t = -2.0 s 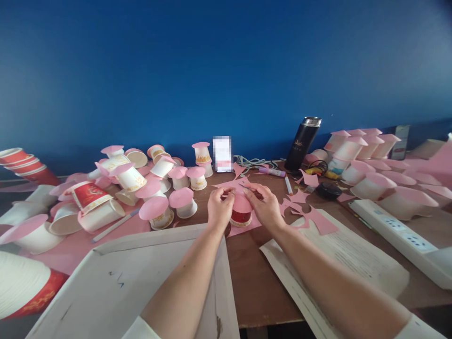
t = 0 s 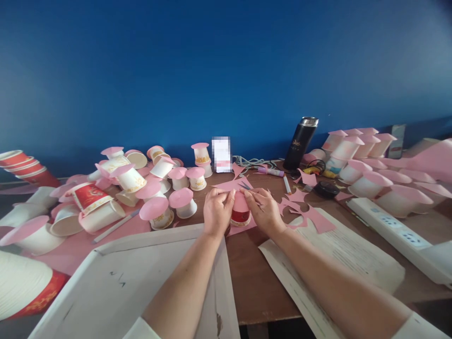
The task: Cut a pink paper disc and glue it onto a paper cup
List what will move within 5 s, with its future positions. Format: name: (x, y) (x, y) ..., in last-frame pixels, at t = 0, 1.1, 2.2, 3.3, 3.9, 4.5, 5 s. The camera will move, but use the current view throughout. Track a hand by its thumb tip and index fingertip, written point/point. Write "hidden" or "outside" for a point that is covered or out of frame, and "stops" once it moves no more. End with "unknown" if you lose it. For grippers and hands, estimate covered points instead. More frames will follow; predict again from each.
red paper cup with pink disc: (240, 209) (240, 205) (222, 191) (234, 194) (233, 194) (235, 196) (238, 196)
right hand: (247, 193)/(239, 191) (237, 213)/(233, 195) (249, 199)/(245, 186) (243, 198)/(247, 177) (246, 194)/(246, 180) (250, 191)/(246, 182) (250, 190)/(245, 183)

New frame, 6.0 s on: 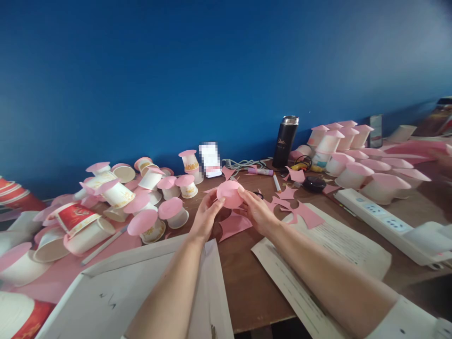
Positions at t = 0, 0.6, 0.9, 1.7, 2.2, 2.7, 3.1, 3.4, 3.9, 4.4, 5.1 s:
red paper cup with pink disc: (230, 196) (227, 194) (227, 194) (226, 195) (230, 196) (230, 199) (230, 200) (231, 202) (232, 207) stops
right hand: (240, 188)/(234, 189) (233, 197)/(230, 187) (233, 197)/(230, 188) (235, 193)/(232, 188) (238, 191)/(234, 187) (237, 191)/(233, 189) (237, 190)/(234, 189) (237, 191)/(235, 190) (233, 194)/(235, 187) stops

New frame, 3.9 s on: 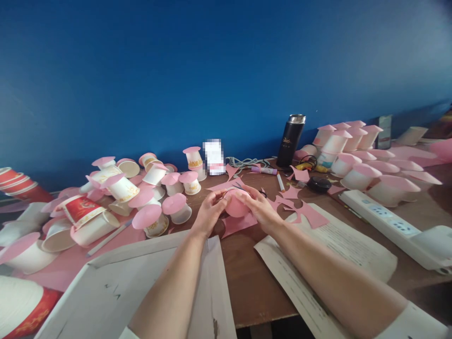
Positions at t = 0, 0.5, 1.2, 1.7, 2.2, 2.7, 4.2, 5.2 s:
red paper cup with pink disc: (236, 204) (237, 207) (236, 207) (235, 205) (229, 198) (229, 196) (227, 203) (228, 200)
left hand: (230, 195)/(228, 190) (232, 197)/(231, 192) (232, 196)/(232, 192) (228, 194)/(229, 192) (220, 190)/(225, 189) (219, 188)/(225, 190) (219, 191)/(222, 194) (217, 187)/(224, 192)
right hand: (238, 191)/(239, 185) (237, 194)/(239, 186) (237, 194)/(239, 187) (238, 193)/(238, 187) (240, 191)/(239, 185) (237, 194)/(239, 186) (231, 208)/(231, 188) (233, 202)/(231, 187)

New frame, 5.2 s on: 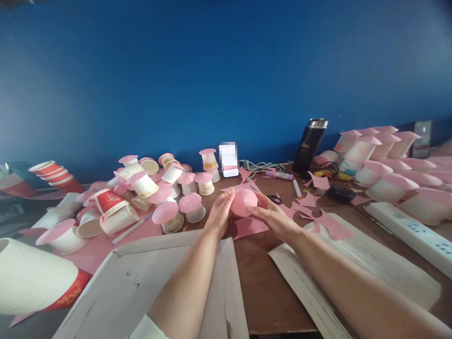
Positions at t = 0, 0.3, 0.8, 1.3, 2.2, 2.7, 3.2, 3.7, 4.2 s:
red paper cup with pink disc: (244, 202) (248, 195) (247, 196) (232, 188) (229, 182) (131, 148) (102, 170) (102, 174) (99, 181)
left hand: (234, 189)/(239, 194) (248, 201)/(240, 187) (253, 208)/(241, 190) (239, 191)/(235, 185) (237, 184)/(229, 180) (136, 149)/(120, 158) (113, 163)/(93, 166) (102, 177)/(81, 168) unknown
right hand: (249, 205)/(246, 190) (257, 194)/(248, 196) (256, 195)/(245, 191) (261, 191)/(248, 191) (241, 220)/(235, 216) stops

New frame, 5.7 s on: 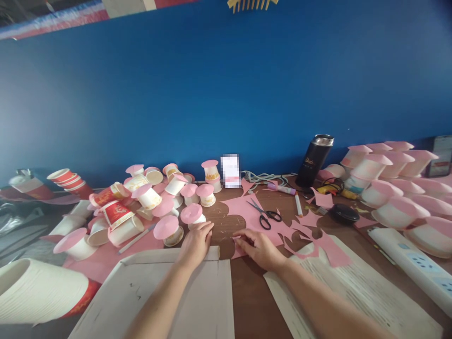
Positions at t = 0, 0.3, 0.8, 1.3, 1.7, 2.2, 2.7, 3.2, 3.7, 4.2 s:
yellow-patterned paper cup with pink disc: (169, 231) (169, 231) (169, 231) (169, 231) (169, 231) (165, 231) (158, 238) (160, 235) (154, 231) (155, 230)
left hand: (209, 232)/(216, 224) (213, 229)/(218, 221) (202, 214)/(190, 198) (195, 209)/(184, 194) (200, 227)/(197, 215) (179, 239)/(169, 235) (164, 248)/(148, 250) (169, 235)/(136, 232) (162, 232)/(127, 228) (203, 253)/(205, 243)

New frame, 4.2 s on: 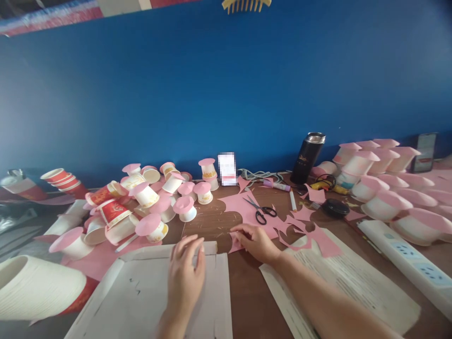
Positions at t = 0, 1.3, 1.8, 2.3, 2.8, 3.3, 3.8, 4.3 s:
black-handled scissors: (260, 210) (260, 210) (268, 201) (269, 203) (268, 201) (271, 205) (271, 205) hidden
pink paper sheet with scalloped cut edge: (248, 215) (249, 219) (250, 223) (251, 225) (251, 225) (252, 218) (256, 215) (256, 215)
left hand: (200, 248)/(202, 238) (241, 222)/(243, 218) (240, 225)/(244, 222) (241, 242)/(243, 240) (219, 237)/(224, 235) (243, 218)/(245, 223) (300, 206)/(294, 203) (278, 205)/(275, 207)
right hand: (237, 233)/(231, 232) (263, 215)/(263, 207) (270, 206)/(272, 197) (274, 206)/(271, 202) (262, 213)/(255, 208) (248, 229)/(245, 229) unknown

